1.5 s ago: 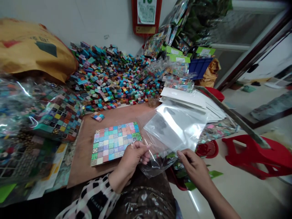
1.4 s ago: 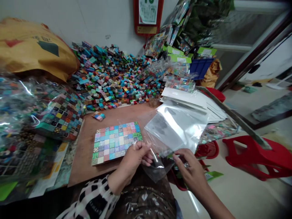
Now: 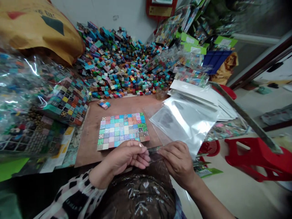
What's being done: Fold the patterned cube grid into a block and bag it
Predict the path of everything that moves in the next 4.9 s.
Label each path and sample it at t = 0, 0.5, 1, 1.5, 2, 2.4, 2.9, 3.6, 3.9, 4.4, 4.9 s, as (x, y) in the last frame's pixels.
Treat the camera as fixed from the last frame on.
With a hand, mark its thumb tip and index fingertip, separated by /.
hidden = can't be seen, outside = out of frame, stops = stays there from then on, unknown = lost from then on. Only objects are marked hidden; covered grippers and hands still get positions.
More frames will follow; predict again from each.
single clear plastic bag: (153, 146) (151, 143) (152, 145) (150, 146) (155, 149) (159, 155) (171, 155) (161, 171) (160, 174) (167, 176) (171, 173)
left hand: (150, 149)/(146, 154) (152, 146)/(143, 150) (149, 155)/(146, 150) (151, 161)/(148, 161) (155, 157)/(146, 160) (149, 186)/(141, 185) (153, 182)/(158, 183) (168, 206)/(159, 215) outside (157, 182)/(157, 185) (155, 178)/(157, 182)
right hand: (163, 153)/(158, 153) (159, 155)/(154, 152) (161, 157)/(155, 155) (160, 158)/(154, 154) (172, 148)/(156, 156) (187, 139)/(182, 133) (234, 150)/(230, 150) (208, 172)/(190, 190) (167, 148)/(165, 157) (176, 145)/(175, 152) (201, 148)/(200, 152)

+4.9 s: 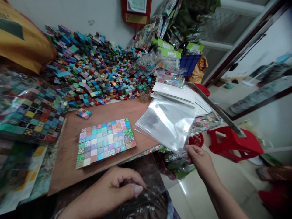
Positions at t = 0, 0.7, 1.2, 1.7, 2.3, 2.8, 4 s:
single clear plastic bag: (157, 179) (154, 175) (156, 174) (155, 175) stops
stack of clear plastic bags: (167, 122) (166, 123) (165, 123) (165, 125) (174, 132) (165, 123) (163, 124)
left hand: (142, 189)/(145, 192) (142, 187)/(146, 189) stops
right hand: (185, 146)/(185, 150) (176, 138)/(180, 144) (179, 128)/(181, 127) (180, 129)/(182, 127) (191, 132)/(191, 129) (184, 127)/(184, 126) (179, 122)/(179, 121)

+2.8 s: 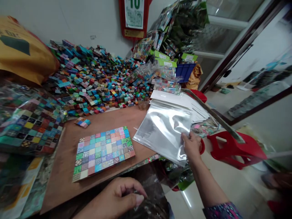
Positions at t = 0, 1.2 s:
right hand: (183, 133)/(183, 133) (178, 129)/(178, 128)

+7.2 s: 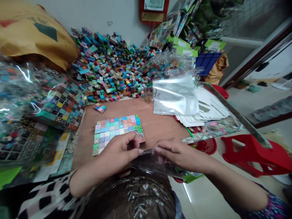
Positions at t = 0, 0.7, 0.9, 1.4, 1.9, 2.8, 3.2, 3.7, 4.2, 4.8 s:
single clear plastic bag: (151, 164) (142, 166) (139, 166) (134, 171) (128, 176) (127, 179) (127, 180) (129, 176) (131, 176) (133, 178)
left hand: (142, 150)/(137, 152) (137, 148)/(135, 155) (132, 149)/(132, 154) (128, 154)/(130, 159) (125, 156)/(126, 161) (127, 168)/(126, 166) (130, 171)/(129, 167) (127, 161)/(132, 169) (127, 164)/(129, 170) (130, 166)/(128, 170)
right hand: (154, 151)/(158, 162) (149, 155)/(151, 161) (150, 154)/(148, 161) (145, 161)/(144, 167) (139, 164)/(143, 167) (130, 163)/(131, 168) (133, 164)/(134, 169) (139, 161)/(138, 169) (137, 162)/(137, 168) (143, 166)/(137, 166)

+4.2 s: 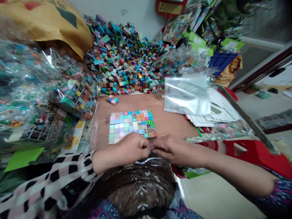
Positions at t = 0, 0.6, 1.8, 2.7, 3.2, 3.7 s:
single clear plastic bag: (148, 164) (149, 166) (148, 172) (151, 172) (151, 174) (151, 171)
left hand: (144, 154)/(146, 159) (145, 156)/(144, 159) (148, 165)/(149, 165) (147, 170)/(148, 173) (147, 168)/(150, 171) (147, 161)/(147, 167)
right hand: (154, 152)/(153, 158) (158, 156)/(151, 157) (158, 164)/(156, 168) (160, 169)/(159, 173) (159, 167)/(154, 167) (158, 180)/(157, 181)

